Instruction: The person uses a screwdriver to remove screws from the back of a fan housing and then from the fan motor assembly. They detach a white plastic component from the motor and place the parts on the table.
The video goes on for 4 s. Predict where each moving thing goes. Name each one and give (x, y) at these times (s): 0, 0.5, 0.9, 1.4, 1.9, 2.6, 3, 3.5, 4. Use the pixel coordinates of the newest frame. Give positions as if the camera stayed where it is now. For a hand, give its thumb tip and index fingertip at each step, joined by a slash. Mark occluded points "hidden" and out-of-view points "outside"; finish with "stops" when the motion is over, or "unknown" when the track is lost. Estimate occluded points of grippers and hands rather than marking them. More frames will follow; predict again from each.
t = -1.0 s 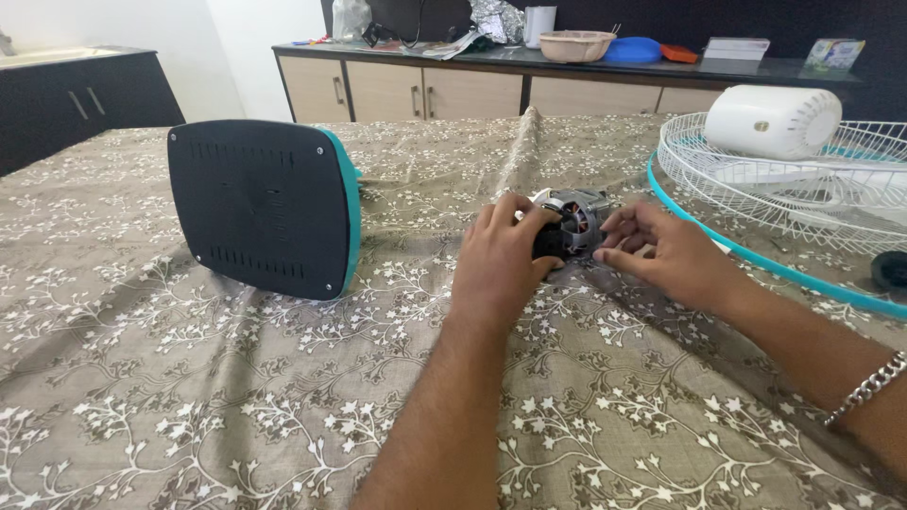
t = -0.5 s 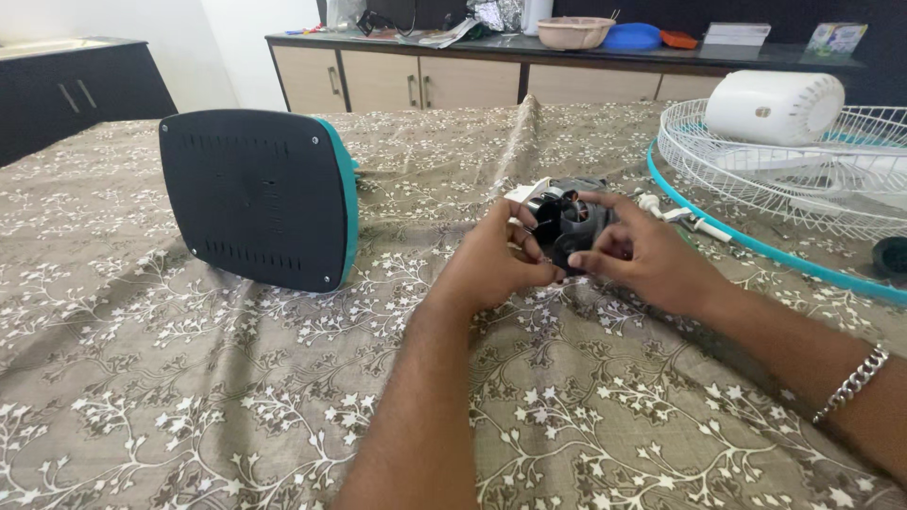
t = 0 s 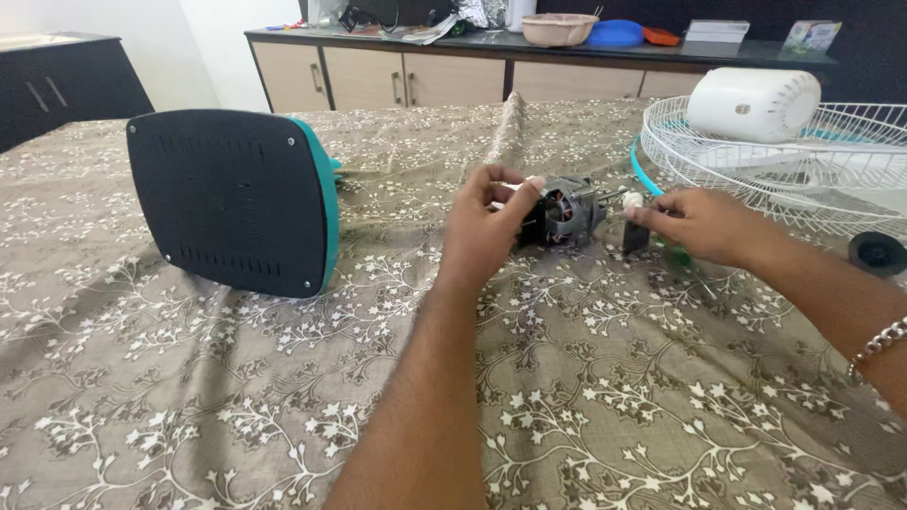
white plastic gear shaft: (632, 203) (632, 203) (626, 202) (641, 187) (606, 172) (572, 215) (565, 217) (586, 226) (587, 224)
left hand: (535, 185)/(518, 190) (474, 179)/(475, 192) (478, 180)/(476, 193) (489, 184)/(484, 195) (567, 225)/(557, 210) (550, 220)/(559, 201) (554, 230)/(557, 207) (552, 226)/(557, 199) (558, 231)/(554, 181)
right hand: (638, 219)/(657, 234) (631, 210)/(628, 192) (634, 210)/(643, 189) (638, 187)/(647, 181) (611, 186)/(605, 150) (590, 221)/(585, 214) (589, 220)/(574, 209) (571, 238)/(564, 205) (619, 217)/(595, 173)

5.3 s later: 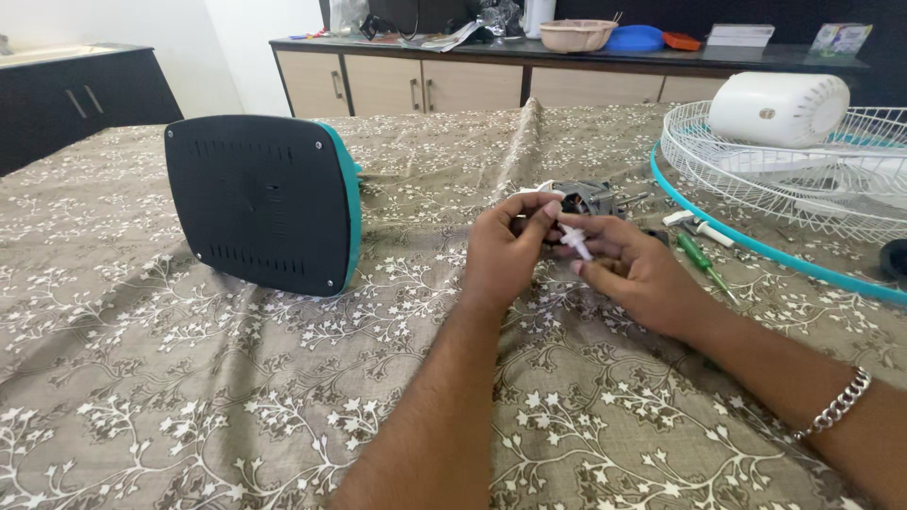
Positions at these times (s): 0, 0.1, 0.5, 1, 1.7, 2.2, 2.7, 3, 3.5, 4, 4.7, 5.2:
white plastic gear shaft: (572, 238) (568, 243) (577, 233) (555, 235) (554, 219) (549, 218) (549, 219) (555, 220) (565, 222) (555, 214) (547, 219) (539, 218)
left hand: (554, 211)/(558, 201) (555, 210)/(560, 202) (514, 208)/(508, 189) (530, 222)/(529, 201) (537, 225)/(533, 204) (573, 231)/(534, 198) (574, 230)/(550, 196) (554, 216)/(547, 190) (569, 259)/(555, 200) (563, 249)/(544, 197) (567, 238)/(535, 204) (559, 223)/(534, 201)
right hand: (581, 269)/(565, 223) (578, 280)/(562, 230) (582, 258)/(571, 220) (562, 261)/(552, 226) (572, 232)/(575, 209) (573, 239)/(600, 201) (580, 252)/(591, 212) (567, 250)/(572, 224) (575, 228)/(582, 225) (562, 221)/(576, 217) (572, 217)/(588, 220) (648, 248)/(646, 217)

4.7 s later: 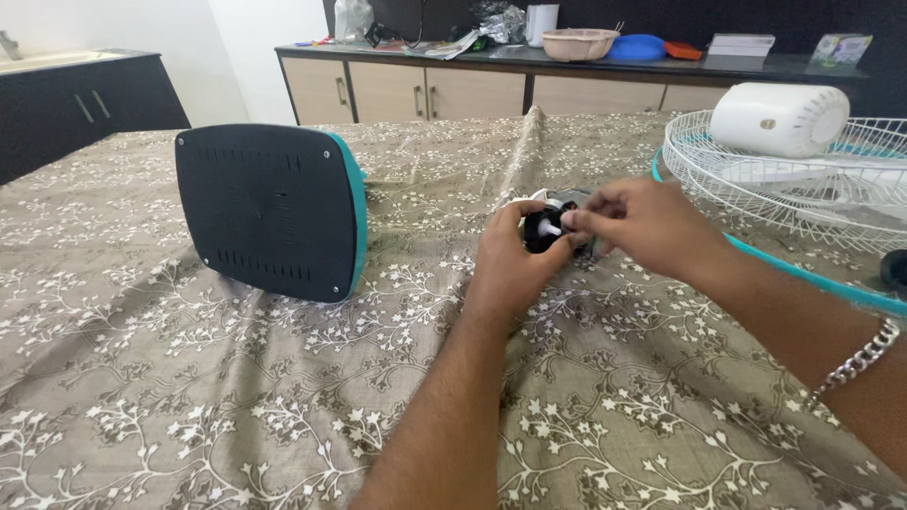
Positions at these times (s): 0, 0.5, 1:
left hand: (568, 248)/(537, 214) (561, 233)/(536, 210) (566, 225)/(540, 207)
right hand: (574, 227)/(589, 230) (650, 257)/(647, 226) (651, 238)/(649, 227)

